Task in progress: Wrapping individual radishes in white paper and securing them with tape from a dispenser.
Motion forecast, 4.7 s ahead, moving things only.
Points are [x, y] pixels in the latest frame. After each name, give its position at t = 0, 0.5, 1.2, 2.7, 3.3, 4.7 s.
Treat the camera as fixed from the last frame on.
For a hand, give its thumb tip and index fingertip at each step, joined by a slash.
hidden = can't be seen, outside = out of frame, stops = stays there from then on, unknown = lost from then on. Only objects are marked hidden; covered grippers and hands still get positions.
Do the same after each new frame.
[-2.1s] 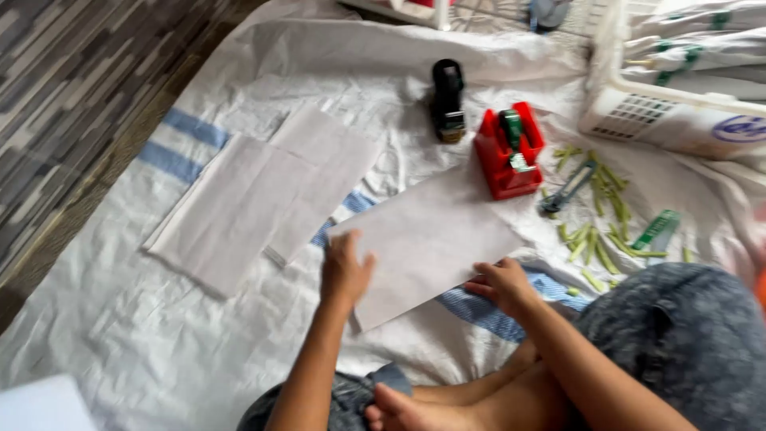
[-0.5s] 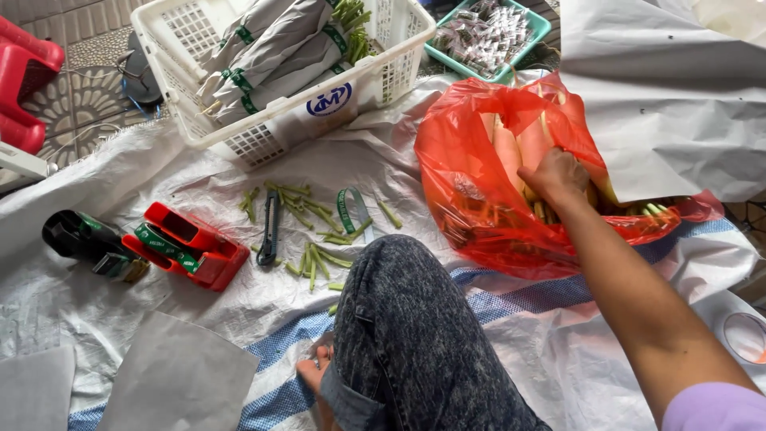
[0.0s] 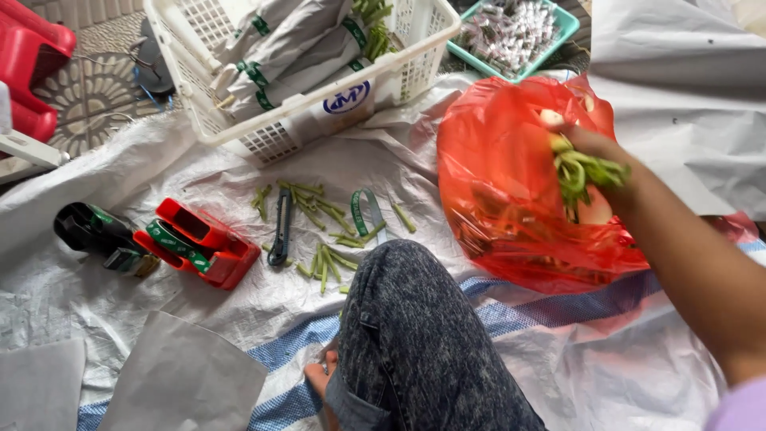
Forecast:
white radish with green stalks: [572, 150] [596, 207] outside outside outside outside
right hand: [554, 128]/[545, 100] [616, 233]/[560, 177] outside [247, 387]/outside [245, 407]/outside [220, 414]/[201, 402]

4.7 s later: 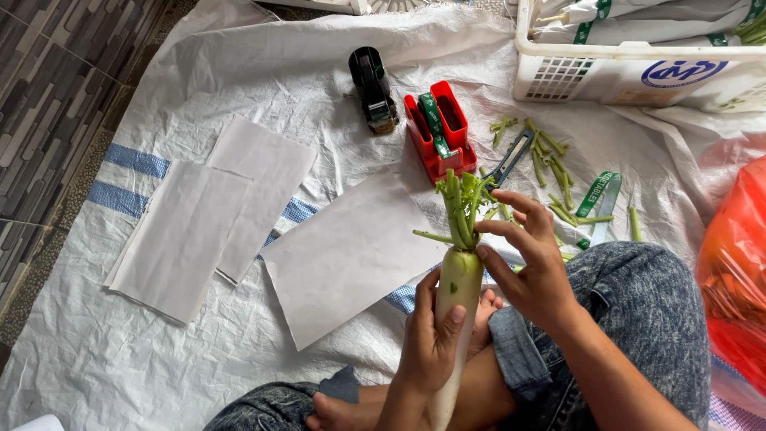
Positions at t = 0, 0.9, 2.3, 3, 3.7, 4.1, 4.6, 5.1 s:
white radish with green stalks: [454, 317] [446, 319] [462, 311] [434, 300] [446, 276] [461, 275] [427, 297] [456, 307]
short green stalk piece: hidden hidden hidden hidden [476, 231] [498, 240] [508, 221] [511, 208]
long green stalk piece: hidden hidden hidden hidden hidden hidden [467, 205] [488, 215]
left hand: [457, 307]/[448, 268] [442, 301]/[441, 266] [473, 301]/[462, 259] [435, 311]/[419, 254] [456, 304]/[429, 254] [459, 307]/[445, 251] [408, 293]/[431, 259] [446, 294]/[474, 277]
right hand: [477, 253]/[473, 234] [506, 227]/[520, 222] [489, 250]/[478, 244] [529, 209]/[541, 217] [479, 239]/[478, 236] [505, 244]/[500, 246] [516, 236]/[499, 205] [497, 224]/[492, 202]

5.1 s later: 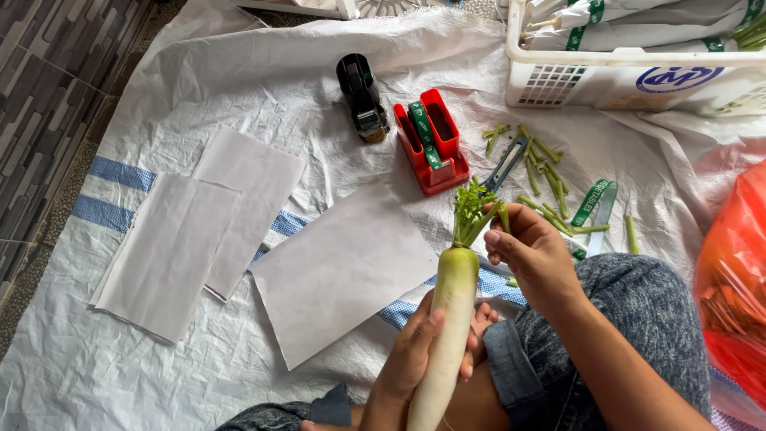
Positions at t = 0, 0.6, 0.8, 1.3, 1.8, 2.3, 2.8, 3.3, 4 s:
white radish with green stalks: [449, 321] [454, 290] [450, 313] [441, 279] [434, 275] [434, 275] [435, 275] [440, 273] [431, 273]
short green stalk piece: [504, 218] [523, 221] [573, 187] hidden hidden hidden hidden hidden hidden
long green stalk piece: [481, 225] [489, 230] [586, 187] hidden hidden hidden hidden hidden hidden
left hand: [438, 309]/[467, 289] [469, 314]/[434, 262] [447, 312]/[455, 280] [455, 315]/[422, 264] [445, 312]/[415, 263] [441, 314]/[418, 265] [442, 314]/[420, 266] [445, 313]/[423, 266] [444, 313]/[414, 266]
right hand: [490, 235]/[485, 212] [509, 230]/[507, 223] [597, 183]/[592, 187] [496, 241]/[504, 239] [481, 243]/[486, 239] [464, 252]/[473, 243] [468, 247]/[474, 249] [471, 256]/[480, 259] [446, 273]/[449, 260]

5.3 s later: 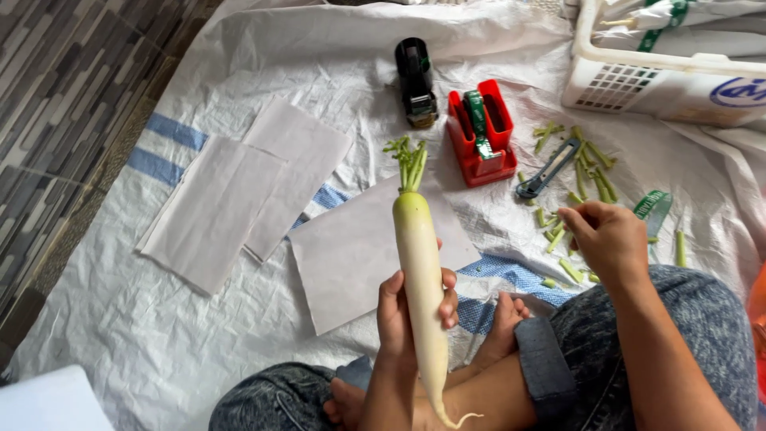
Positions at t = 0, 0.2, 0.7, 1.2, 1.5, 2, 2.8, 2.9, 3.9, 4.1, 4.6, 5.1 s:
white radish with green stalks: [421, 281] [381, 254] [401, 255] [411, 248] [414, 248] [416, 250] [407, 241] [406, 244] stops
white paper sheet: [365, 251] [365, 251] [365, 251] [376, 237] [378, 236] [377, 236] [376, 230] [375, 231] [373, 231] [378, 230] [378, 226] [384, 230]
left hand: [401, 273]/[436, 242] [384, 268]/[376, 226] [394, 280]/[393, 242] [402, 270]/[403, 236] [403, 268]/[406, 235] [414, 271]/[408, 248] [391, 259]/[387, 256] [387, 267]/[382, 262] [394, 257]/[396, 253] [398, 259]/[398, 255] [394, 251]/[393, 248] [394, 263]/[394, 240]
right hand: [563, 216]/[568, 210] [545, 236]/[541, 194] [486, 258]/[488, 235] [466, 252]/[473, 255] [454, 257]/[462, 265] [451, 257]/[451, 266] [424, 272]/[404, 257] [421, 271]/[400, 251] [415, 257]/[404, 239] [413, 255]/[403, 237] [415, 255]/[403, 234] [407, 268]/[401, 232]

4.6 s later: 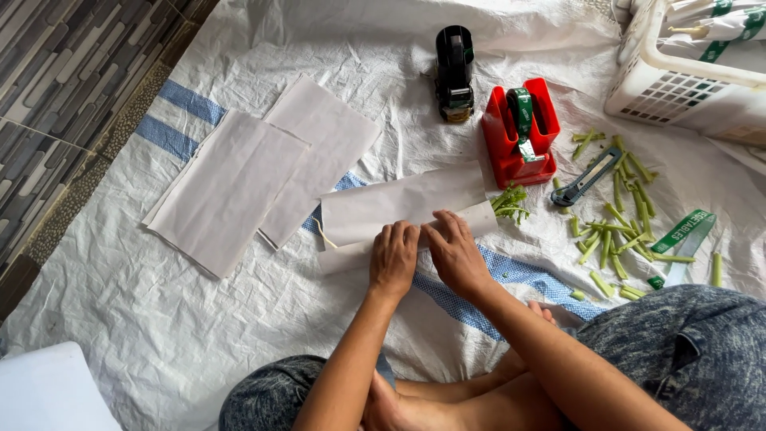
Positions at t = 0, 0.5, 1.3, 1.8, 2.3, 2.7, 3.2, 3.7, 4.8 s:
white radish with green stalks: [421, 237] [419, 238] [418, 233] [434, 239] [462, 250] [482, 241] [487, 241] [500, 302] [546, 268]
white paper sheet: [407, 213] [410, 219] [412, 224] [427, 234] [460, 254] [479, 246] [488, 242] [499, 307] [541, 278]
left hand: [413, 241]/[412, 238] [410, 253]/[412, 230] [416, 251]/[411, 224] [435, 260]/[425, 231] [465, 271]/[452, 253] [454, 255]/[437, 234] [467, 290]/[453, 256] [489, 368]/[511, 340] [423, 320]/[417, 323]
right hand: [434, 247]/[424, 224] [423, 259]/[421, 221] [426, 257]/[425, 225] [469, 218]/[463, 223] [498, 210]/[463, 195] [489, 208]/[487, 197] [481, 233]/[484, 204] [552, 260]/[497, 228] [597, 247]/[577, 206]

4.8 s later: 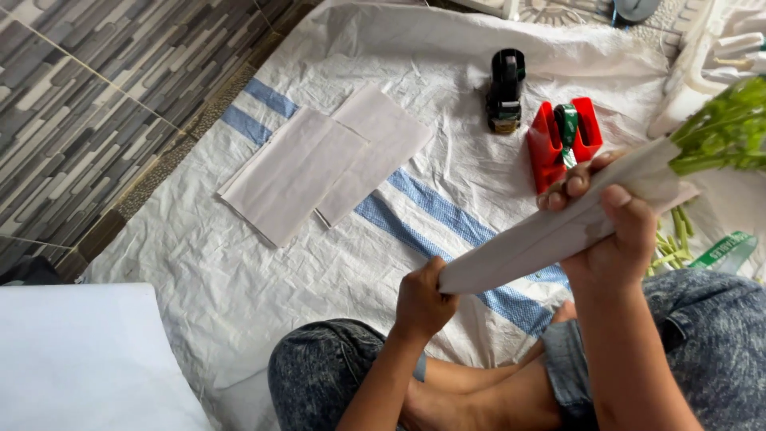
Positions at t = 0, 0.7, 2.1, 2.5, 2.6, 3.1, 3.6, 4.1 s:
white radish with green stalks: [569, 230] [510, 225] [549, 252] [515, 203] [512, 195] [556, 189] [649, 130] [614, 169]
white paper sheet: [563, 232] [510, 225] [549, 252] [515, 203] [512, 195] [556, 189] [649, 136] [618, 173]
green printed tape strip: [567, 141] [567, 141] [567, 141] [567, 141] [567, 141] [567, 141] [567, 141] [553, 164]
left hand: [452, 284]/[446, 284] [519, 271]/[506, 255] [554, 315]/[539, 245] [542, 236]/[515, 212] [537, 226]/[510, 202] [543, 226]/[524, 199] [533, 197]/[523, 175] [564, 190]/[571, 180]
right hand: [611, 196]/[598, 166] [568, 196]/[551, 153] [578, 215]/[557, 205] [560, 196]/[603, 143] [519, 217]/[568, 153] [507, 213]/[511, 177] [614, 120]/[615, 108] [579, 157]/[581, 161]

